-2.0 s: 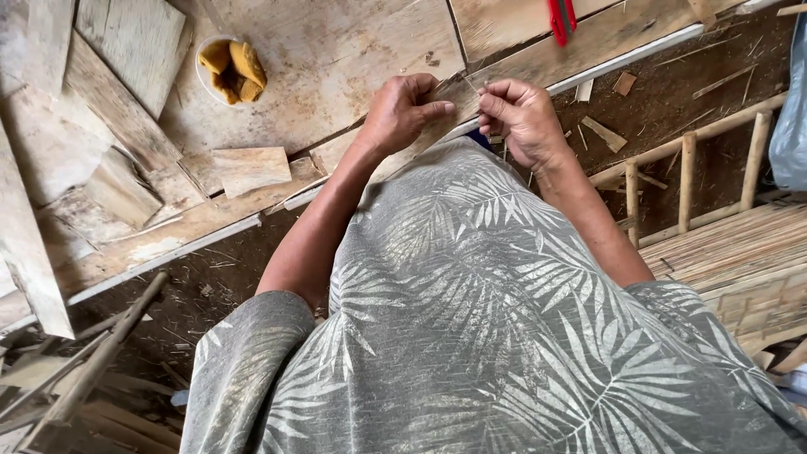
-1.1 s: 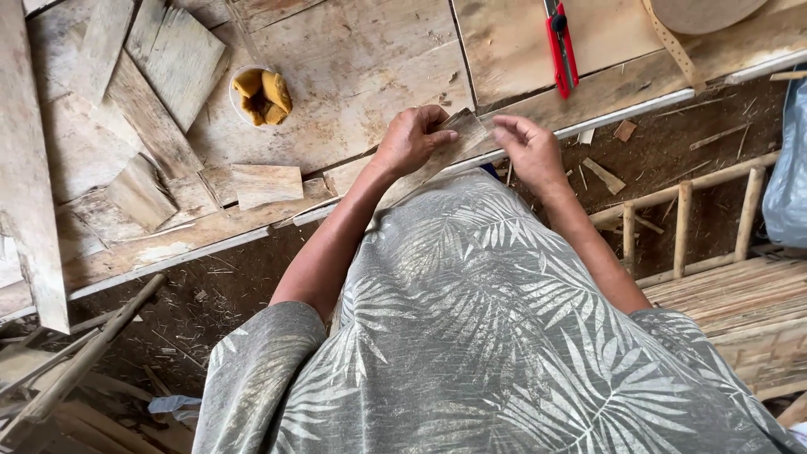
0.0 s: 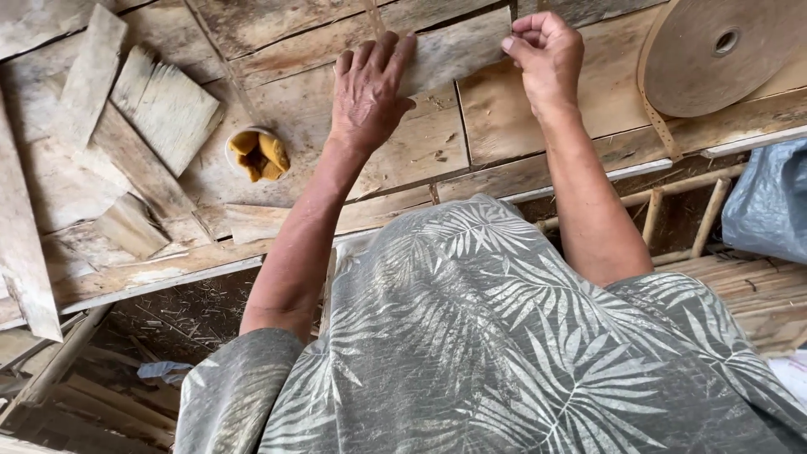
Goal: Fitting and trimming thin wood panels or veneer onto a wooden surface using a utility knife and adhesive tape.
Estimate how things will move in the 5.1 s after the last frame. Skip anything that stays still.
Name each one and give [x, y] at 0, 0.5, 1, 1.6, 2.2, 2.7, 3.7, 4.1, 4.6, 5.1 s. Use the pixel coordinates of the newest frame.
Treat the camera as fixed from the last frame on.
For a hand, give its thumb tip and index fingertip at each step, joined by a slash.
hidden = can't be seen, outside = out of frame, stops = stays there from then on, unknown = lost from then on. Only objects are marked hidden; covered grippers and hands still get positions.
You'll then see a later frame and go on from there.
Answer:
thin grey wood veneer strip: [448, 53] [454, 35] [449, 38] [453, 44] [458, 40] [457, 32] [452, 33] [447, 33] [442, 31] [439, 8]
left hand: [410, 105]/[410, 36] [418, 90]/[419, 27] [406, 77]/[409, 54] [402, 69]/[400, 68] [400, 82]/[404, 45] [402, 78]/[402, 37] [411, 83]/[398, 36] [409, 82]/[399, 36] [406, 75]/[386, 31] [388, 46]/[391, 31]
right hand: [503, 40]/[512, 28] [511, 31]/[515, 19] [520, 31]/[514, 12] [522, 12]/[520, 14] [522, 34]/[532, 22] [519, 24]/[521, 9] [514, 19]/[516, 16] [513, 17]/[510, 13] [516, 19]/[510, 6] [512, 8]/[506, 5]

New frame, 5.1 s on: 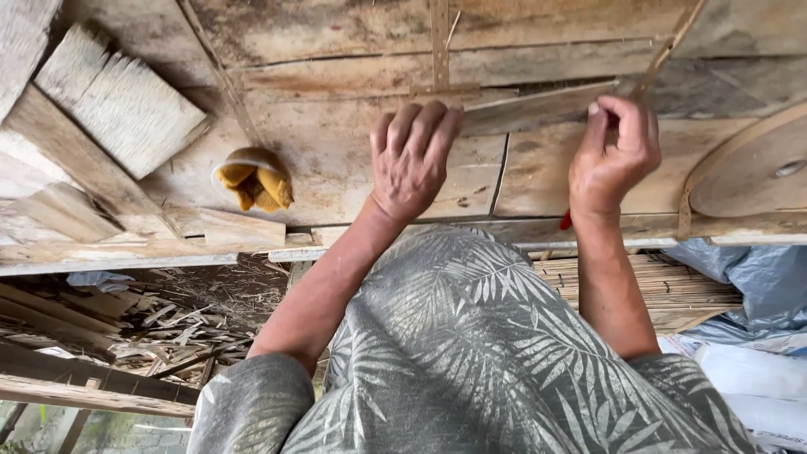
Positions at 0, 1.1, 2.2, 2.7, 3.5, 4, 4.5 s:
red utility knife: [565, 221] [565, 221] [565, 221] [596, 224] [611, 176] [569, 124] [593, 161]
left hand: [448, 120]/[458, 107] [457, 120]/[470, 83] [451, 103]/[451, 102] [445, 111]/[466, 85] [452, 122]/[468, 88] [469, 116]/[467, 78] [458, 120]/[465, 81]
right hand: [603, 104]/[599, 102] [605, 101]/[601, 95] [666, 229]/[699, 231] [582, 211]/[606, 209] [595, 152]/[605, 139] [557, 130]/[590, 100] [572, 158]/[593, 129]

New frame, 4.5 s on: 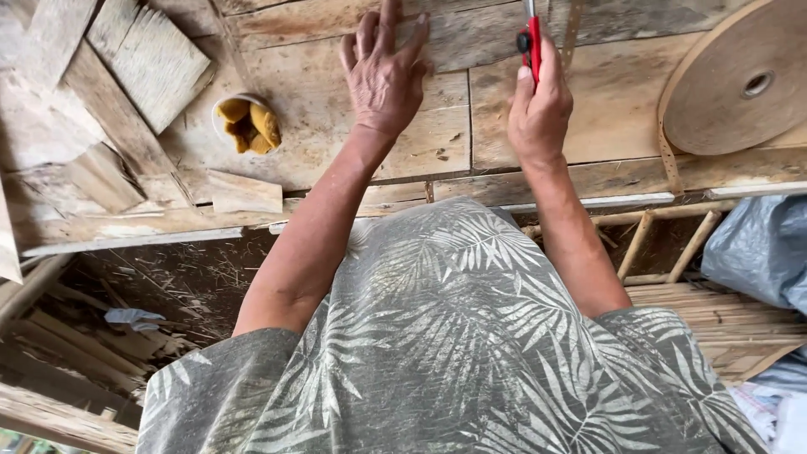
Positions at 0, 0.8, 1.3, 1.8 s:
red utility knife: [532, 42] [459, 64] [460, 61] [462, 78]
left hand: [431, 66]/[429, 21] [428, 65]/[425, 25] [430, 65]/[427, 23] [429, 63]/[421, 53]
right hand: [529, 71]/[541, 37] [458, 104]/[461, 59] [456, 112]/[464, 64] [457, 127]/[463, 83]

